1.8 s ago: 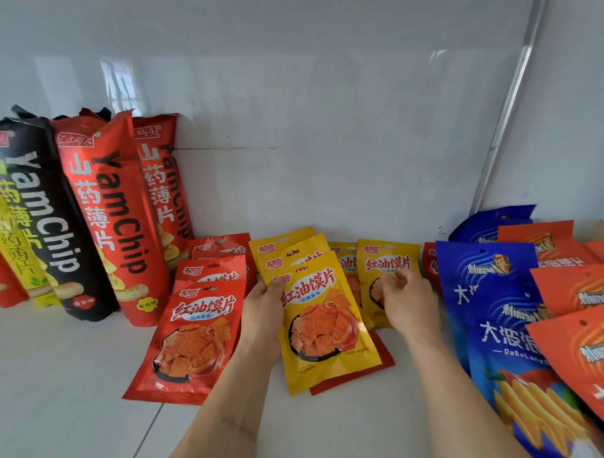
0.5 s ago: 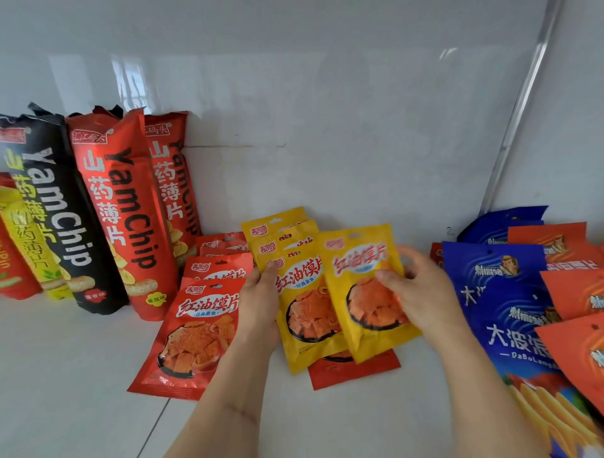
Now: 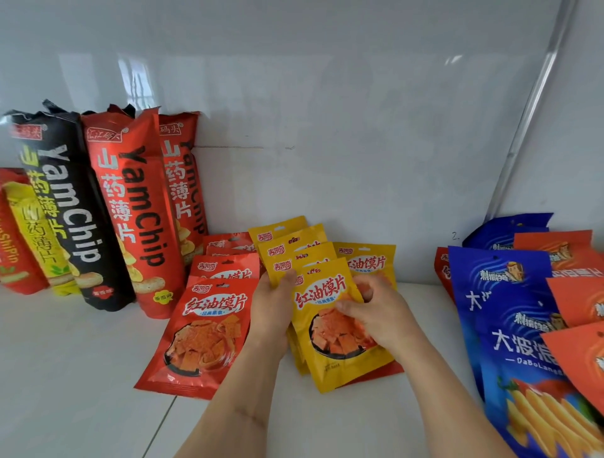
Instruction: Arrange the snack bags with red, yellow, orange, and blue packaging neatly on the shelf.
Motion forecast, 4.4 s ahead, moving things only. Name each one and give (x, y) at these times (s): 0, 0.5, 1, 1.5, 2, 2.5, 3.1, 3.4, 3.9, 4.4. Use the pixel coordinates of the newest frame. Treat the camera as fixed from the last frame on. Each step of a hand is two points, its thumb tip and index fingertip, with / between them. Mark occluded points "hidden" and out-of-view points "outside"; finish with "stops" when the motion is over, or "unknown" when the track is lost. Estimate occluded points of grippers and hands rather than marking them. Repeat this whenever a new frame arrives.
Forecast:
stack of yellow snack bags: (294, 264) (300, 262) (306, 259) (301, 265) (302, 266) (291, 267) (327, 268) (319, 273) (316, 272) (317, 266)
yellow snack bag: (335, 323) (338, 325) (342, 325) (318, 267) (313, 269) (299, 273) (331, 276) (326, 284) (326, 284) (326, 276)
yellow snack bag: (368, 269) (372, 278) (414, 243) (358, 329) (345, 333) (315, 345) (330, 340) (322, 345) (318, 345) (314, 333)
left hand: (293, 266)/(294, 263) (292, 277)/(299, 268) (301, 273)/(307, 267) (297, 264)/(299, 259) (302, 272)/(303, 267) (285, 277)/(284, 276) (317, 277)/(318, 280) (312, 283)/(310, 286) (303, 279)/(303, 285) (300, 268)/(293, 270)
right hand: (332, 302)/(342, 282) (387, 270)/(393, 285) (434, 233)/(430, 243) (369, 298)/(384, 317) (352, 303)/(363, 314) (329, 312)/(335, 314) (352, 314)/(365, 316) (344, 319)/(358, 321) (331, 315)/(357, 317) (316, 309)/(347, 312)

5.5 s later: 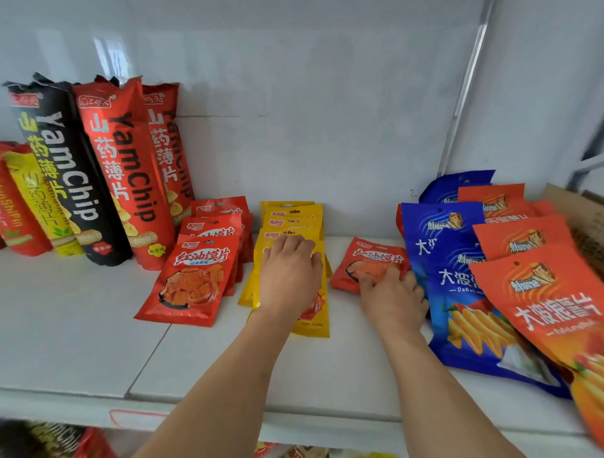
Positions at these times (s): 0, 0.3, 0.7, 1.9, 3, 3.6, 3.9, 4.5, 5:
small red snack bag: (371, 266) (364, 269) (362, 229) (214, 290) (175, 282) stops
pair of orange chip bags: (547, 312) (547, 312) (547, 312) (547, 312) (547, 312) (565, 331) (550, 331) (507, 297) (473, 283)
left hand: (314, 258)/(309, 254) (320, 268)/(314, 273) (298, 276)/(294, 282) (131, 304)/(136, 309) (403, 303)/(396, 301) (550, 300)/(504, 289) (534, 280)/(508, 261) (495, 234)/(474, 217) (479, 237)/(479, 242)
right hand: (363, 270)/(394, 265) (363, 271)/(409, 254) (362, 245)/(395, 214) (174, 302)/(203, 283) (477, 291)/(482, 283) (585, 289)/outside (583, 283)/(602, 279) (564, 248)/(560, 253) (524, 235)/(523, 240)

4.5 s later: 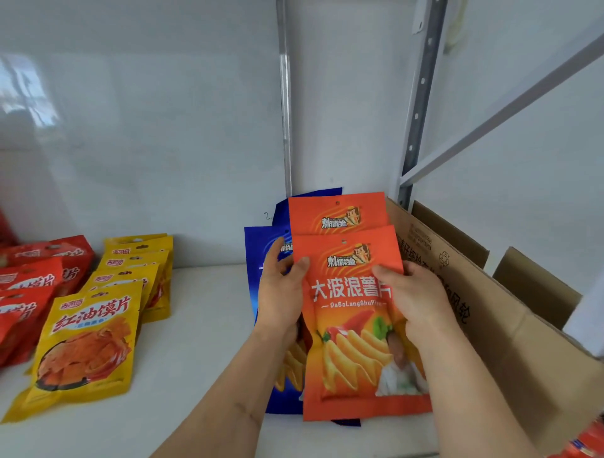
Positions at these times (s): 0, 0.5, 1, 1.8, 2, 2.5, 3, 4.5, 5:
pair of orange chip bags: (354, 312) (323, 298) (300, 293) (283, 277) (269, 269) (235, 228) (234, 213) (225, 205) (228, 204)
orange chip bag: (338, 218) (338, 218) (361, 252) (356, 237) (360, 215) (298, 282) (288, 284) (247, 223) (258, 218)
orange chip bag: (382, 228) (382, 228) (382, 228) (382, 228) (382, 228) (382, 228) (382, 228) (307, 286) (307, 295)
left hand: (307, 256)/(293, 240) (292, 261)/(302, 265) (269, 264)/(278, 267) (248, 257)/(257, 259) (232, 251)/(239, 251) (220, 242)/(230, 238) (253, 249)/(245, 241) (228, 239)/(227, 228) (243, 227)/(233, 228)
right hand: (371, 263)/(374, 267) (342, 253)/(342, 258) (368, 238)/(377, 239) (366, 229)/(375, 231) (374, 201)/(389, 203) (315, 266)/(321, 260) (310, 258)/(319, 257) (316, 259)/(320, 255) (309, 272)/(320, 267)

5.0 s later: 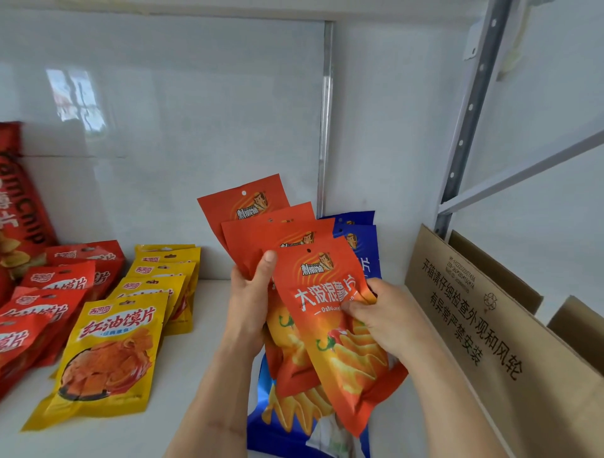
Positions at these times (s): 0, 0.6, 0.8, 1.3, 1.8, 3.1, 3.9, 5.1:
pair of orange chip bags: (260, 222) (238, 192) (194, 173) (198, 236) (228, 253) (234, 242) stops
orange chip bag: (288, 238) (269, 212) (230, 199) (212, 265) (242, 270) (237, 257) stops
orange chip bag: (335, 326) (315, 314) (262, 320) (197, 361) (229, 356) (226, 339) (215, 348) (215, 348)
pair of blue chip bags: (297, 411) (297, 411) (297, 411) (297, 411) (297, 411) (297, 411) (365, 388) (364, 369)
left hand: (275, 249)/(263, 247) (254, 251)/(244, 236) (203, 240)/(196, 229) (182, 288)/(182, 280) (225, 297)/(223, 301) (202, 283)/(188, 264) (341, 322)/(321, 313) (340, 319)/(334, 325)
right hand: (338, 301)/(350, 295) (326, 281)/(335, 278) (279, 280)/(287, 277) (223, 326)/(240, 318) (227, 333)/(260, 316) (250, 314)/(277, 292) (396, 359)/(454, 350) (378, 309)/(397, 299)

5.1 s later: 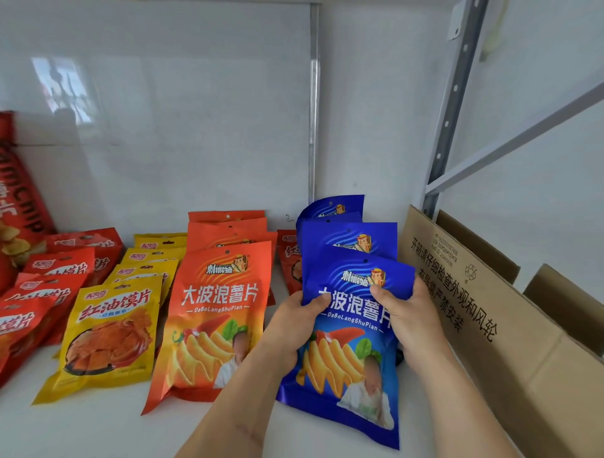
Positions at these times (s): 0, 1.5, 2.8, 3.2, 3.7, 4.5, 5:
pair of blue chip bags: (351, 335) (341, 317) (349, 315) (350, 314) (356, 318) (350, 314) (386, 307)
blue chip bag: (330, 219) (354, 249) (329, 221) (324, 224) (334, 217) (340, 209) (379, 212)
blue chip bag: (332, 207) (332, 207) (332, 207) (357, 222) (352, 199) (337, 187) (374, 193)
left hand: (330, 294)/(326, 301) (305, 291)/(307, 293) (319, 280)/(320, 287) (314, 281)/(318, 289) (322, 281)/(325, 288) (318, 273)/(322, 279) (356, 269)/(354, 272)
right hand: (367, 283)/(385, 274) (383, 265)/(375, 272) (364, 254)/(352, 268) (376, 242)/(376, 250) (378, 250)/(372, 260) (372, 238)/(356, 255) (393, 247)/(408, 259)

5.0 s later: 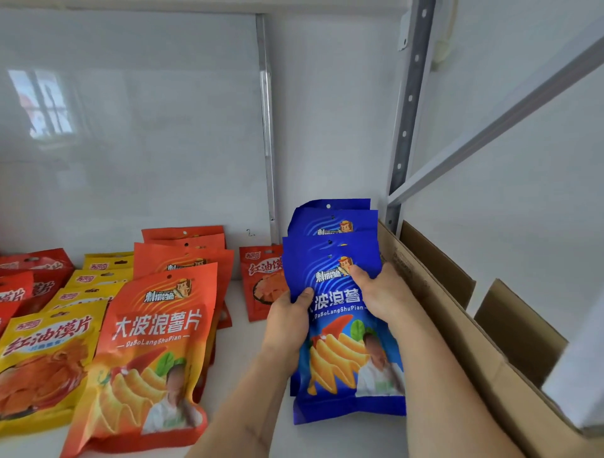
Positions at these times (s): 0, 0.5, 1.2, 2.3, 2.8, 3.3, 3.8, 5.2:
pair of blue chip bags: (344, 326) (346, 329) (342, 334) (376, 343) (376, 343) (376, 343) (376, 343) hidden
blue chip bag: (335, 227) (331, 240) (332, 247) (317, 242) (317, 242) (317, 242) hidden hidden
blue chip bag: (332, 206) (332, 222) (327, 233) (291, 263) stops
small red snack bag: (264, 280) (264, 280) (264, 280) (263, 280) (259, 279) (255, 277) (250, 259) outside
left hand: (312, 286)/(311, 289) (314, 289)/(299, 289) (299, 290)/(285, 291) (216, 272)/(215, 279) (206, 265)/(206, 272) (191, 273)/(194, 276) (183, 288)/(186, 297) outside
right hand: (350, 262)/(368, 274) (351, 273)/(374, 279) (336, 262)/(350, 239) (254, 288)/(264, 283) (237, 288)/(282, 275) (243, 284)/(273, 264) (250, 264)/(278, 242) outside

